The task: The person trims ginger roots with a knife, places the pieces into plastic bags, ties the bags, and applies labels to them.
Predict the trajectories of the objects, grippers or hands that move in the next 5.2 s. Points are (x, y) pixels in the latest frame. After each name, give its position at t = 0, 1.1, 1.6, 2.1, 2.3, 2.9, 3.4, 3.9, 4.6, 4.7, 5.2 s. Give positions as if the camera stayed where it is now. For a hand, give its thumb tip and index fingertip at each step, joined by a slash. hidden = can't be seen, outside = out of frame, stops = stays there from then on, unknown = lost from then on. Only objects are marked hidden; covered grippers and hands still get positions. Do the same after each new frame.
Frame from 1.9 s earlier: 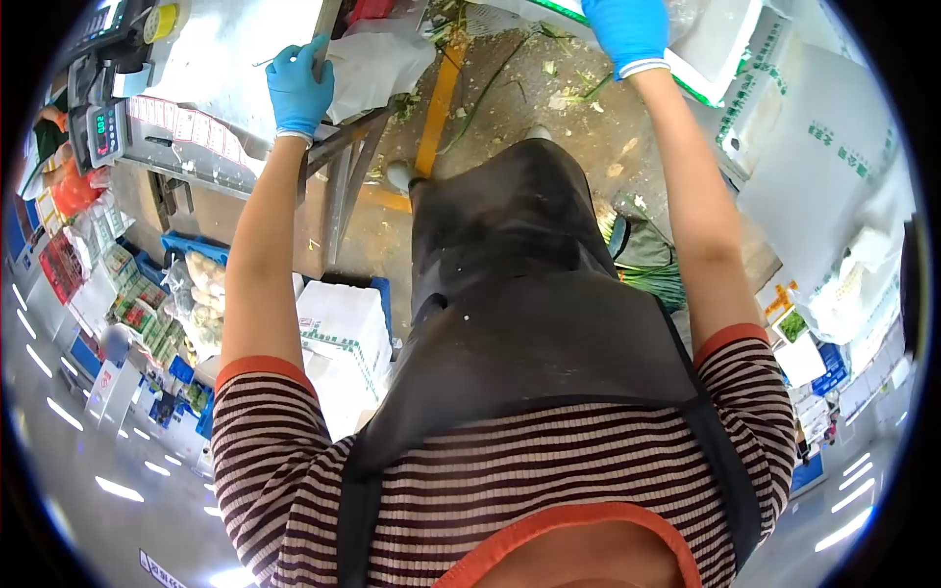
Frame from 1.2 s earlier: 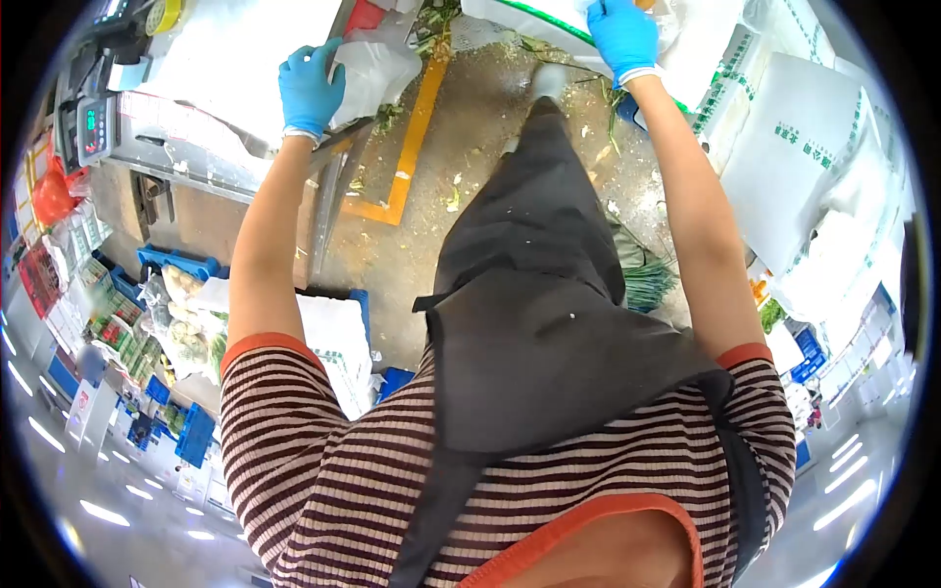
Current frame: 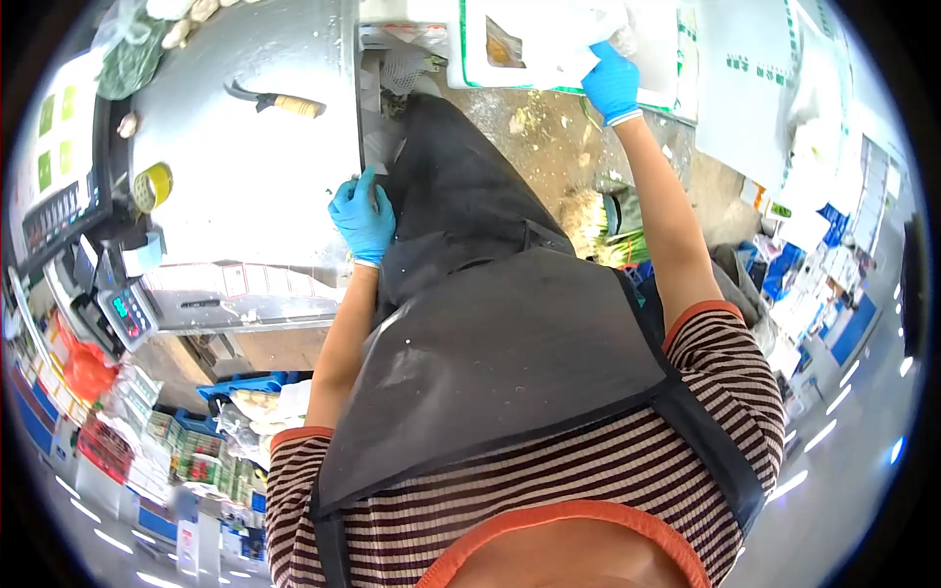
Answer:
small translucent plastic bag: (581, 37) hidden hidden (592, 116) (593, 109) (571, 4) (505, 37) (388, 102) (497, 92) (503, 79) (563, 12)

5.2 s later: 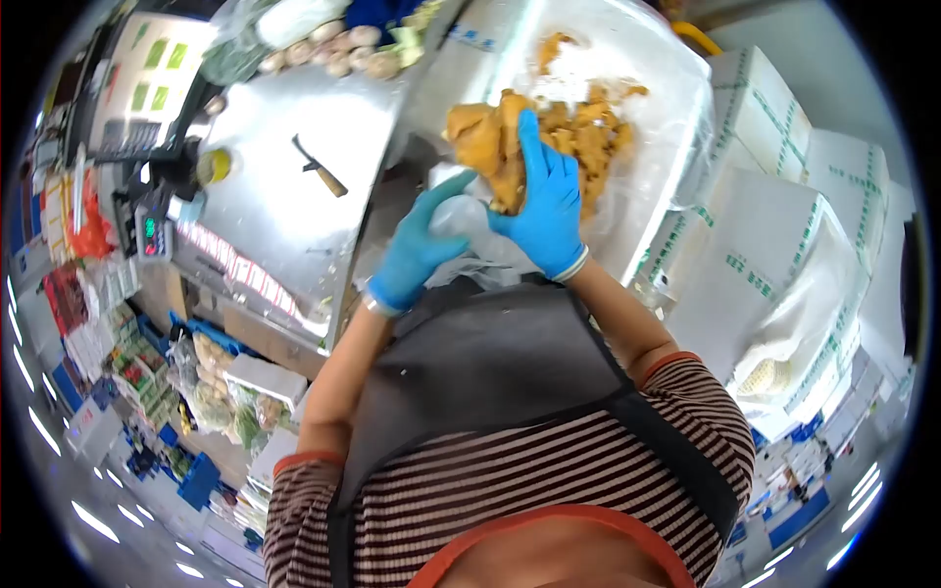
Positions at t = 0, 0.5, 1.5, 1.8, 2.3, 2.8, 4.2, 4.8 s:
curved knife with wooden handle: (318, 168) (318, 168) (607, 141) (635, 182) (590, 155) (542, 159) (382, 234) (383, 199)
small translucent plastic bag: (473, 235) (322, 300) (468, 211) (483, 222) (426, 197) (421, 191) (323, 206) (328, 224)
two-lobed ginger root: (493, 144) (266, 304) (512, 196) (568, 176) (542, 163) (528, 172) (347, 258) (335, 203)
left hand: (469, 238)/(465, 183) (260, 317)/(273, 275) (519, 233)/(525, 169) (584, 210)/(577, 166) (554, 198)/(526, 166) (540, 198)/(518, 171) (259, 209)/(276, 216) (282, 231)/(287, 220)
right hand: (485, 206)/(529, 118) (289, 184)/(301, 152) (582, 154)/(578, 151) (641, 192)/(640, 177) (619, 178)/(612, 131) (572, 169)/(564, 115) (318, 223)/(343, 234) (328, 168)/(343, 185)

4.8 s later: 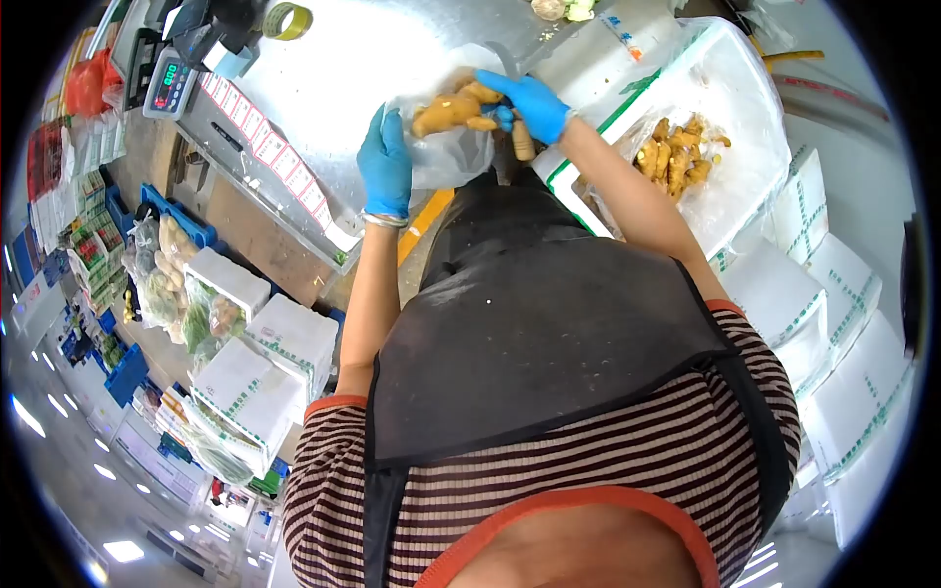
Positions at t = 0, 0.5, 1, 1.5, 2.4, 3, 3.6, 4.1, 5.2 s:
curved knife with wooden handle: (519, 132) (657, 156) (709, 143) (745, 135) (722, 115) (754, 185) (720, 225) (679, 159) (698, 154)
small translucent plastic bag: (441, 129) (444, 96) (444, 96) (444, 96) (444, 96) (444, 96) (444, 96) (444, 96) (375, 80)
two-lobed ginger root: (453, 112) (426, 84) stops
knobby ginger root: (687, 83) (687, 83) (682, 73) (740, 117) (696, 129) (700, 132) (724, 151) (640, 150) hidden
small ginger piece: hidden hidden (727, 141) (727, 141) (727, 141) (744, 153) (703, 171) hidden hidden
left hand: (393, 115)/(396, 106) (437, 73)/(400, 44) (653, 134)/(650, 126) (748, 157)/(743, 137) (704, 150)/(700, 140) (713, 151)/(706, 139) (731, 178)/(731, 161) (643, 196)/(643, 169) (385, 86)/(398, 66)
right hand: (484, 72)/(479, 98) (666, 117)/(647, 106) (663, 73)/(675, 91) (735, 126)/(739, 113) (719, 121)/(713, 115) (768, 172)/(746, 147) (747, 189)/(713, 185) (659, 156)/(655, 135) (686, 155)/(688, 152)

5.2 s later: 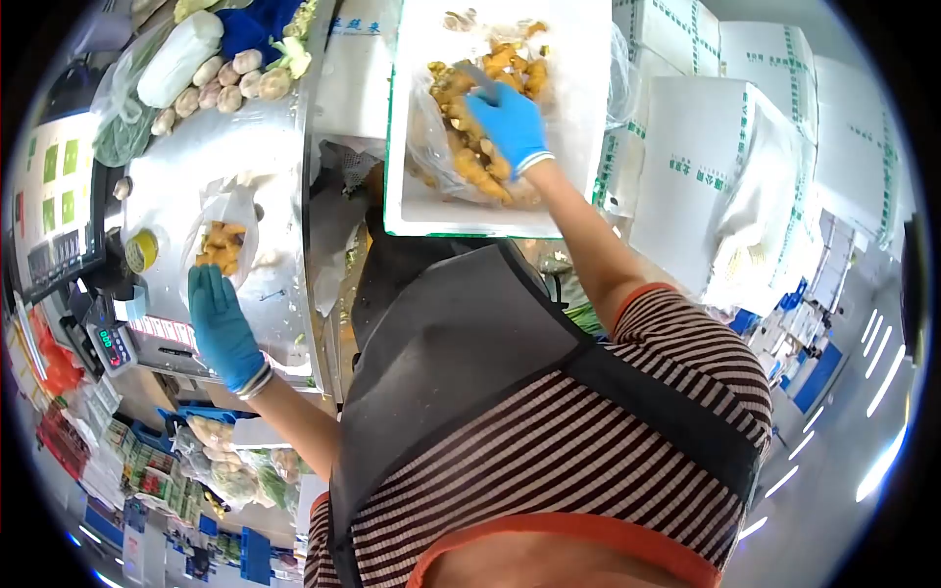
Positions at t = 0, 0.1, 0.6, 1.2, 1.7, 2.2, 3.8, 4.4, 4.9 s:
curved knife with wooden handle: (482, 85) (511, 125) (520, 127) (518, 83) (570, 178) (601, 249) hidden (506, 62) (548, 47)
large branched ginger root: hidden hidden (465, 123) (465, 123) (465, 123) (465, 123) (465, 123) (467, 120) (483, 89)
ginger root cluster: hidden hidden hidden hidden hidden hidden (560, 69) (560, 69) (536, 72)
large clear plastic box liner: (493, 125) (493, 125) (494, 134) (511, 127) (500, 159) (485, 175) hidden (534, 103) (534, 103)
left hand: (201, 295)/(200, 268) (236, 242)/(235, 214) (450, 181)/(448, 154) (454, 209)/(462, 198) (412, 241)/(427, 243) (370, 264)/(380, 266) unknown
right hand: (466, 101)/(476, 91) (488, 144)/(513, 129) (506, 153)/(525, 133) (502, 104)/(512, 106) (544, 194)/(537, 176) (595, 258)/(593, 249) unknown

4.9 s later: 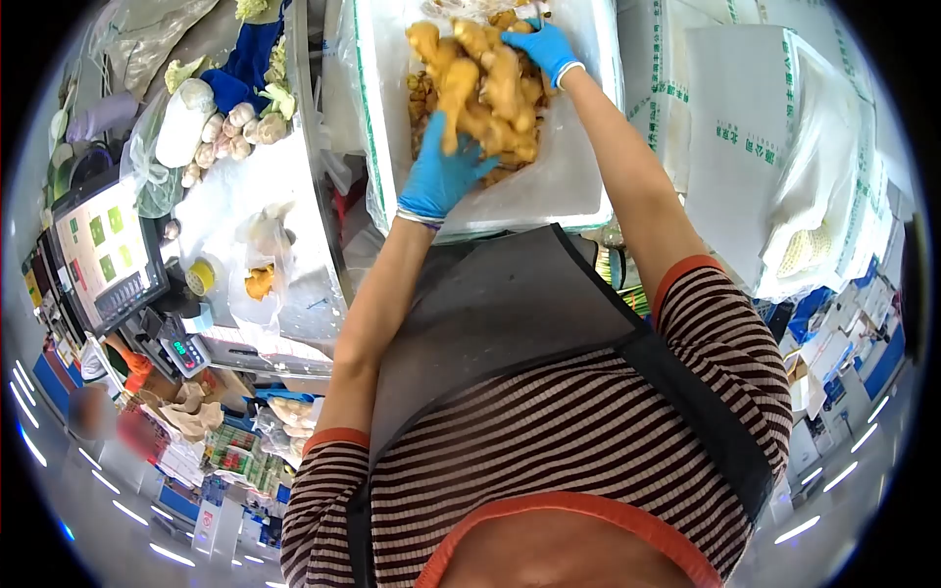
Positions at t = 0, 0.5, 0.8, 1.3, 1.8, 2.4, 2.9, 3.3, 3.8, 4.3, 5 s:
curved knife with wooden handle: (535, 22) (492, 6) (497, 3) (559, 52) (563, 30) (576, 28) outside (418, 35) (525, 23) (452, 68) (472, 67)
large branched ginger root: (473, 85) (443, 19) (446, 38) (498, 42) (468, 23) outside (354, 70) (374, 125) (355, 133) (402, 137) (414, 136)
ginger root cluster: (515, 59) (499, 25) (507, 31) (534, 59) (523, 35) (525, 51) (463, 6) (475, 8) stops
left hand: (443, 120)/(467, 118) (435, 35)/(443, 33) (433, 22)/(439, 19) (514, 97)/(513, 79) (502, 76)/(496, 58) (348, 35)/(369, 4) (375, 155)/(391, 106) (384, 215)/(400, 167) (342, 231)/(384, 175) (369, 230)/(425, 181) (398, 220)/(445, 175)
right hand: (503, 36)/(516, 26) (458, 22)/outside (469, 8)/outside (523, 50)/(552, 37) (526, 37)/(544, 32) (537, 27)/(553, 22) (463, 1)/outside (420, 51)/(416, 27) (503, 36)/(501, 27) (463, 84)/(445, 66) (469, 96)/(463, 79)

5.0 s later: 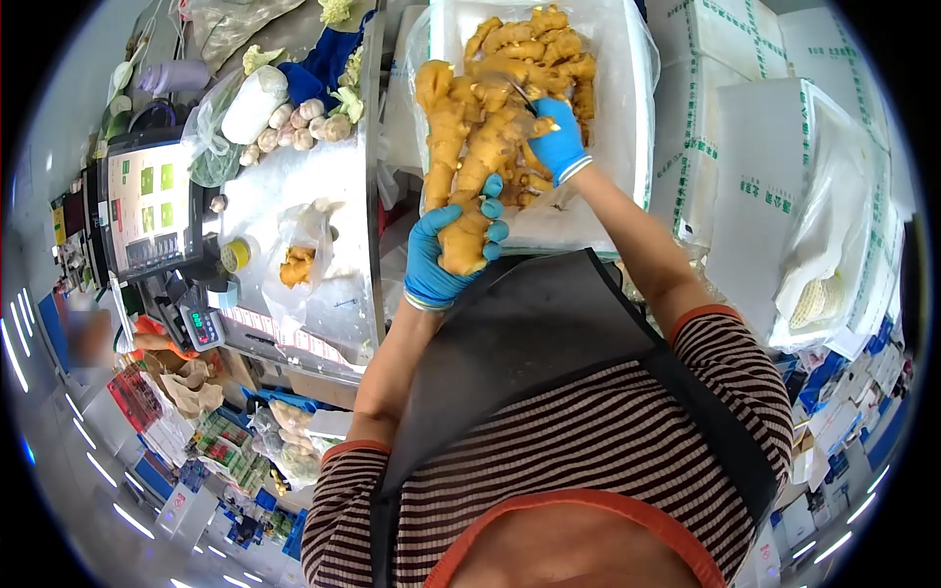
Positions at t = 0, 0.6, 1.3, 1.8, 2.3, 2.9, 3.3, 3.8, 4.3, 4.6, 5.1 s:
curved knife with wooden handle: (526, 100) (529, 154) (390, 249) (494, 263) (490, 191) (486, 153) (496, 153) (495, 134) (511, 151) (501, 143) (568, 99)
large branched ginger root: (470, 150) (456, 118) (343, 230) (378, 249) (472, 209) (471, 184) (447, 192) (449, 206) (456, 206) (465, 191) (474, 169)
left hand: (453, 207)/(496, 180) (450, 194)/(421, 160) (319, 313)/(320, 285) (395, 264)/(394, 217) (484, 223)/(499, 207) (482, 188)/(494, 184) (453, 196)/(477, 182) (458, 210)/(484, 181) (471, 212)/(493, 183) (477, 195)/(498, 176) (483, 174)/(500, 162)
right hand: (521, 125)/(518, 109) (498, 148)/(488, 150) (363, 251)/(358, 231) (472, 282)/(473, 257) (511, 189)/(506, 176) (511, 147)/(510, 138) (493, 181)/(495, 173) (502, 155)/(506, 162) (509, 166)/(515, 177) (500, 159)/(508, 176) (559, 110)/(549, 136)

